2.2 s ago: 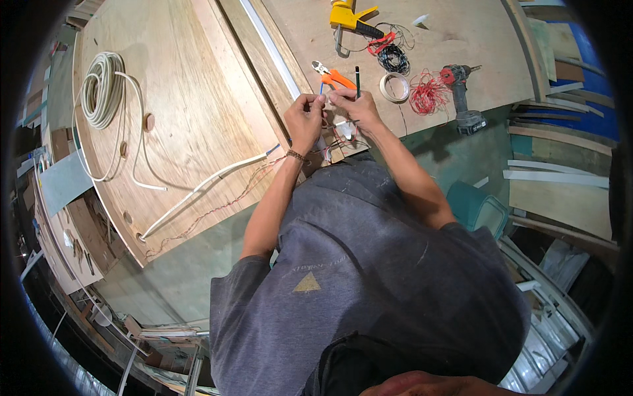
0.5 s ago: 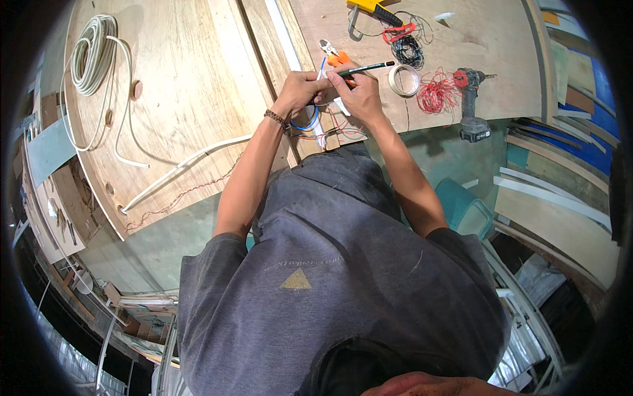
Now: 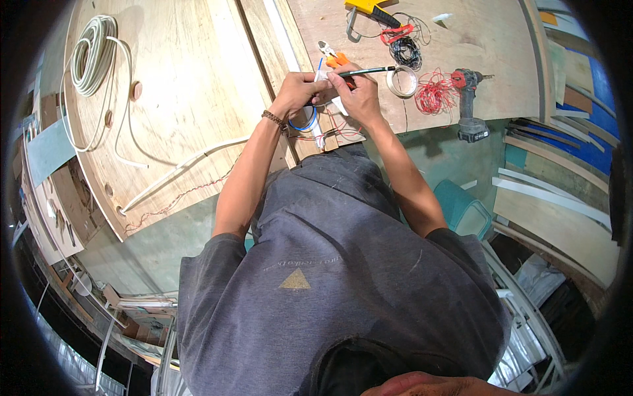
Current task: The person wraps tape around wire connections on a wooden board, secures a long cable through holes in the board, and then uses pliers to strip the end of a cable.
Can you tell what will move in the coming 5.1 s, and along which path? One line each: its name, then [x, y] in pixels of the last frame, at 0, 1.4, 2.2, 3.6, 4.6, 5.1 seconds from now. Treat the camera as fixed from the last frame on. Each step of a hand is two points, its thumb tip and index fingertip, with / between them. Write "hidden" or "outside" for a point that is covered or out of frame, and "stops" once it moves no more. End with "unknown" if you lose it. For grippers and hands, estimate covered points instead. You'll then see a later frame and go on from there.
dark pencil: [364, 71] [370, 71] [382, 74] stops
blue wire with tape label: [315, 101] [315, 102] [325, 93] [320, 105] [331, 103] [308, 113]
left hand: [329, 84]/[330, 89] [330, 83]/[331, 85] [315, 116]/[316, 101] [321, 103]/[319, 108] [333, 119]/[312, 102] [249, 190]/[238, 188]
right hand: [333, 76]/[335, 74] [339, 71]/[340, 70] [350, 95]/[352, 83] [329, 98]/[334, 96] [463, 101]/[480, 94] [461, 78]/[478, 73]

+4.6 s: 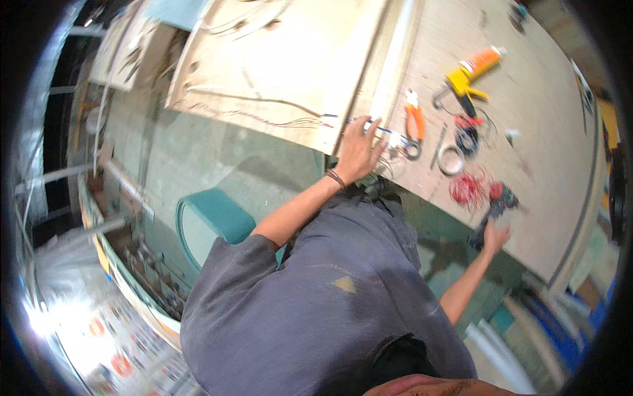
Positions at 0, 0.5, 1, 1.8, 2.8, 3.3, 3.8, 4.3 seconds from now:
blue wire with tape label: [388, 132] [367, 126] stops
left hand: [381, 144]/[376, 120] [285, 149]/[279, 144] [234, 52]/[248, 49] [231, 106]/[226, 126] [266, 3]/outside outside outside [257, 2]/outside
right hand: [491, 216]/[509, 220] [501, 196]/[518, 201] [438, 134]/[457, 116] [246, 62]/[255, 67] [236, 64]/[242, 62] [253, 80]/[264, 82] [251, 58]/[263, 62] [269, 38]/[275, 44]

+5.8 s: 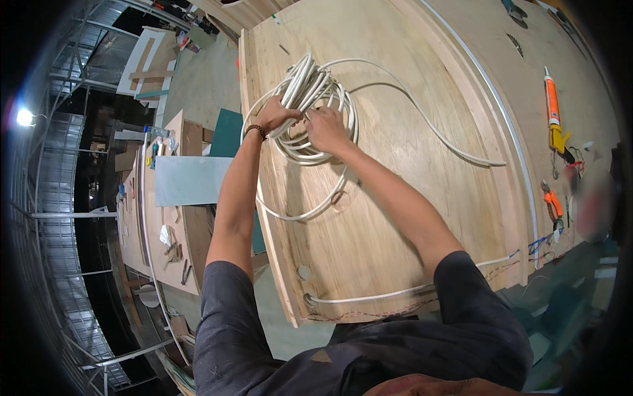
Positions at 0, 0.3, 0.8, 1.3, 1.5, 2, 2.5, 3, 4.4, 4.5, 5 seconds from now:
coil of white cable: [315, 109] [313, 114] [313, 115] [309, 114] [310, 112] [308, 112] [309, 115] [311, 116] [312, 132] [309, 134] [299, 163]
left hand: [299, 120]/[295, 111] [295, 113]/[292, 105] [297, 120]/[295, 109] [293, 109]/[292, 104] [290, 107]/[290, 103] [279, 100]/[279, 92] [272, 98]/[272, 104] [282, 96]/[283, 103] [326, 128]/[310, 109] [319, 131]/[303, 108] [292, 266]/[281, 254]
right hand: [311, 127]/[309, 123] [323, 155]/[314, 148] [334, 142]/[332, 133] [302, 126]/[303, 119] [297, 127]/[297, 123] [298, 147]/[296, 139] [321, 177]/[310, 172] [271, 156]/[277, 141] [376, 273]/[383, 267] [376, 270]/[385, 264] [372, 276]/[391, 270]

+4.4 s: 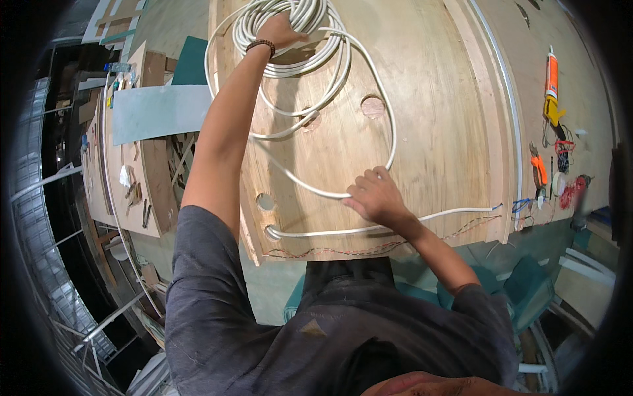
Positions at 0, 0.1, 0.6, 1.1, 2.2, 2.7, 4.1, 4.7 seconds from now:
coil of white cable: [290, 36] [285, 36] [269, 58] [237, 72] [232, 82] [238, 78] [275, 67] [301, 71]
left hand: [305, 38]/[290, 19] [298, 38]/[282, 14] [251, 188]/[240, 173] [255, 177]/[221, 192] [270, 177]/[271, 186] [272, 170]/[279, 181] [258, 179]/[257, 169] [280, 202]/[280, 199]
right hand: [348, 202]/[356, 195] [348, 197]/[359, 191] [345, 202]/[369, 196] [340, 208]/[372, 205] [346, 163]/[390, 160] [340, 156]/[371, 152] [341, 199]/[349, 186] [326, 195]/[328, 176]

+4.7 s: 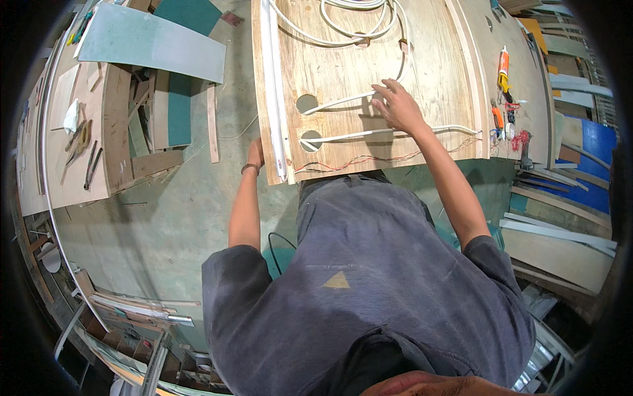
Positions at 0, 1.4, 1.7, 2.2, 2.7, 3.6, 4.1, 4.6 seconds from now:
coil of white cable: [356, 8] outside outside outside outside [349, 4] outside outside
left hand: [269, 143]/[267, 142] [256, 150]/[260, 147] [260, 153]/[262, 154] [276, 186]/[267, 179] [249, 158]/[249, 155] [237, 107]/[238, 104] [243, 87]/[233, 97] [241, 90]/[226, 101]
right hand: [376, 101]/[376, 86] [371, 104]/[373, 88] [370, 104]/[373, 87] [367, 106]/[370, 86] [365, 107]/[368, 87] [365, 105]/[363, 90] [366, 111]/[363, 93] [365, 114]/[361, 93]

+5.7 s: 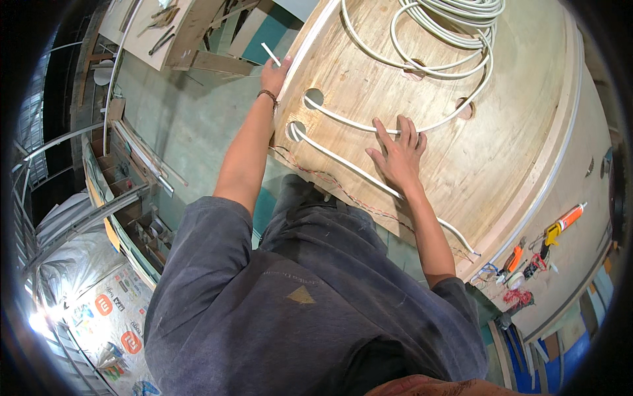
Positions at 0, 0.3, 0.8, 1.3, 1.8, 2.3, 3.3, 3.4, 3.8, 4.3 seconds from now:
coil of white cable: [453, 20] [448, 21] [448, 26] [436, 20] [429, 34] [427, 59] [383, 103] [383, 102] [401, 86] [295, 100]
left hand: [289, 58]/[276, 61] [289, 58]/[278, 64] [289, 55]/[277, 51] [304, 62]/[311, 63] [308, 80]/[315, 79] [305, 86]/[307, 85] [305, 107]/[313, 121] [305, 104]/[314, 118] [309, 92]/[319, 91] [305, 102]/[319, 103]
right hand: [372, 151]/[377, 123] [371, 150]/[378, 123] [372, 144]/[379, 120] [374, 138]/[384, 131] [352, 125]/[361, 123] [346, 150]/[358, 143] [281, 166]/[285, 164] [279, 153]/[283, 150] [296, 127]/[303, 128] [299, 126]/[308, 118]

